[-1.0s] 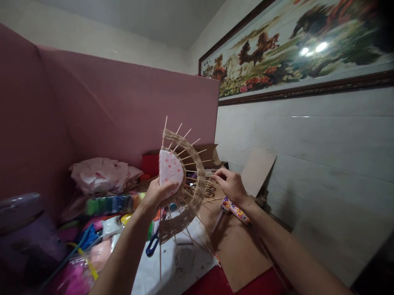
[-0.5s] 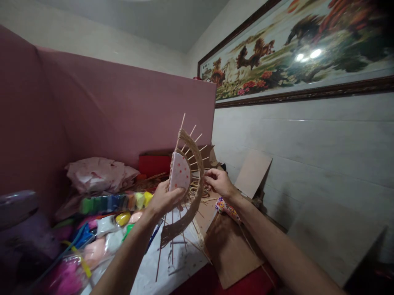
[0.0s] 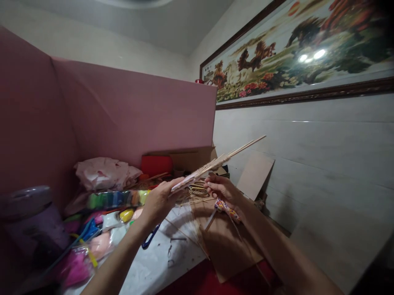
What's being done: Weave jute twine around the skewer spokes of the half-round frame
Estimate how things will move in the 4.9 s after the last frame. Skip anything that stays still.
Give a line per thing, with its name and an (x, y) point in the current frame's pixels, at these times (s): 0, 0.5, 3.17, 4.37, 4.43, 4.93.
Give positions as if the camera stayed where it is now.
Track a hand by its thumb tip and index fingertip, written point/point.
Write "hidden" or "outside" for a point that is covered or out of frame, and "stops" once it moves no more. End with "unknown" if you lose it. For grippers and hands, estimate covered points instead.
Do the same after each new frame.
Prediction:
half-round woven frame with skewer spokes: (200, 172) (210, 176) (183, 228) (174, 236) (174, 236) (163, 229)
strand of jute twine: (209, 188) (214, 192) (211, 198) (202, 206) stops
left hand: (181, 190)/(184, 179) (189, 195)/(191, 182) (162, 203)/(165, 201) (160, 216)/(162, 214) (159, 216)/(162, 214) (147, 213)/(152, 210)
right hand: (207, 185)/(206, 182) (213, 190)/(212, 188) (215, 189)/(203, 189) (196, 203)/(192, 201) (197, 201)/(193, 200) (198, 201)/(199, 204)

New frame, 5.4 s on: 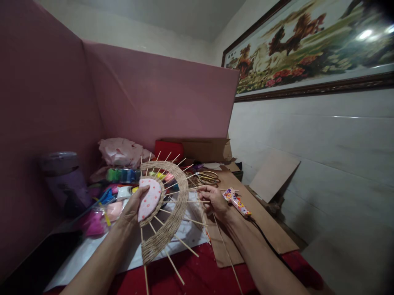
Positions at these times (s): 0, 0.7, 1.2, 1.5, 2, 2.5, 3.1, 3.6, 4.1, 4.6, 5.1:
strand of jute twine: (202, 196) (204, 194) (204, 191) (202, 189) (202, 191) (201, 191) (202, 190) (202, 185) (200, 187) (203, 188) (204, 188)
left hand: (151, 190)/(157, 188) (154, 189)/(147, 186) (190, 187)/(194, 189) (200, 188)/(202, 190) (198, 188)/(201, 189) (198, 190)/(201, 191) (196, 191)/(202, 192) (195, 187)/(199, 188) (196, 188)/(199, 189) (192, 189)/(195, 192) (196, 187)/(197, 189)
right hand: (200, 193)/(198, 191) (202, 189)/(204, 191) (205, 188)/(203, 190) (204, 188)/(202, 191) (205, 189)/(203, 192) (204, 191)/(201, 194) (206, 189)/(204, 192) (209, 184)/(206, 184) (203, 188)/(201, 190) (220, 180)/(217, 182) (216, 181)/(213, 188)

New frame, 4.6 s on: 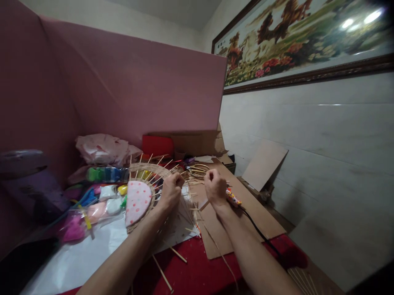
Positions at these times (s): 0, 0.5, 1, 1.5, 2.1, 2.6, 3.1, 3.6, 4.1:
strand of jute twine: (193, 182) (194, 182) (186, 185) (188, 184) (188, 184) (189, 185) (189, 186) (187, 189) (184, 186)
right hand: (210, 173)/(207, 175) (206, 174)/(202, 181) (188, 185)/(188, 190) (190, 184)/(188, 188) (190, 184)/(188, 188) (195, 183)/(195, 187) (195, 184)/(198, 193) outside (185, 186)/(185, 187)

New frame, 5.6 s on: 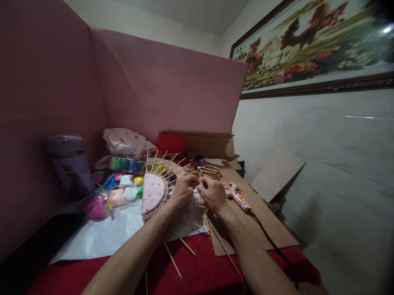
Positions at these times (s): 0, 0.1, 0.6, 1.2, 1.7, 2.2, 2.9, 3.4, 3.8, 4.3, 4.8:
half-round woven frame with skewer spokes: (166, 194) (166, 194) (166, 194) (166, 194) (168, 199) (169, 199) (161, 189) (159, 187) (156, 189) (158, 190) (161, 191)
strand of jute twine: (199, 184) (199, 184) (202, 182) (199, 199) (202, 187) (196, 192) (200, 178) (197, 177) (203, 176) (195, 186) (199, 183)
left hand: (195, 183)/(200, 185) (194, 183)/(199, 185) (196, 181)/(197, 184) (199, 174)/(200, 180) (154, 176)/(143, 178) (161, 189)/(159, 188) (151, 180)/(153, 178) (148, 179)/(151, 176) (146, 178)/(148, 177) (147, 179)/(148, 176) (150, 178)/(155, 179)
right hand: (201, 184)/(200, 187) (205, 182)/(205, 185) (209, 176)/(207, 182) (197, 217)/(197, 230) (206, 172)/(204, 182) (194, 188)/(201, 199) (199, 179)/(201, 183) (199, 182)/(197, 179) (207, 177)/(204, 176) (199, 189)/(195, 188) (200, 186)/(194, 183)

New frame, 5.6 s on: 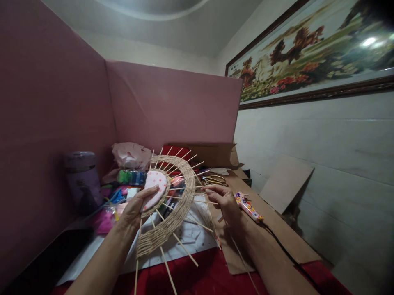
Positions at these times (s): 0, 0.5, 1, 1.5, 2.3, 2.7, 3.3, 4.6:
half-round woven frame with skewer spokes: (168, 199) (165, 191) (165, 188) (162, 190) (165, 192) (164, 191) (162, 191) (174, 201)
strand of jute twine: (206, 191) (204, 192) (199, 201) (204, 193) (197, 200) (207, 194) (211, 190) (206, 192)
left hand: (159, 190)/(162, 186) (154, 186)/(155, 180) (154, 185)/(154, 180) (151, 185)/(154, 180) (154, 186)/(157, 182) (154, 186)/(156, 181) (151, 185)/(156, 180) (161, 192)/(163, 187)
right hand: (206, 191)/(201, 191) (206, 194)/(204, 196) (200, 204)/(195, 202) (207, 195)/(203, 196) (199, 206)/(196, 201) (212, 196)/(209, 198) (212, 189)/(211, 192) (210, 191)/(204, 191)

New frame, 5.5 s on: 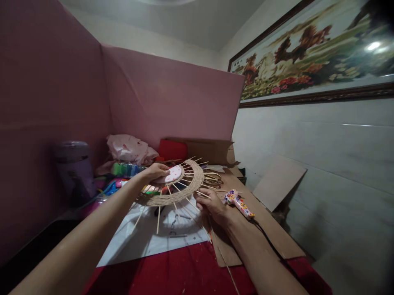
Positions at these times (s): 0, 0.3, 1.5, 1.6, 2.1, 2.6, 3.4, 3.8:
strand of jute twine: (199, 202) (193, 208) (190, 209) (190, 209) (190, 208) (188, 208) (207, 217) (204, 217)
left hand: (172, 174)/(172, 174) (173, 171)/(173, 171) (186, 203)/(184, 207) (185, 203)/(183, 207) (185, 204)/(184, 207) (182, 200)/(183, 204) (181, 204)/(183, 209) (181, 205)/(182, 209)
right hand: (194, 199)/(197, 200) (188, 205)/(191, 211) (191, 210)/(189, 215) (191, 210)/(189, 215) (192, 210)/(189, 216) (191, 214)/(190, 217) (234, 203)/(237, 200) (237, 199)/(235, 197)

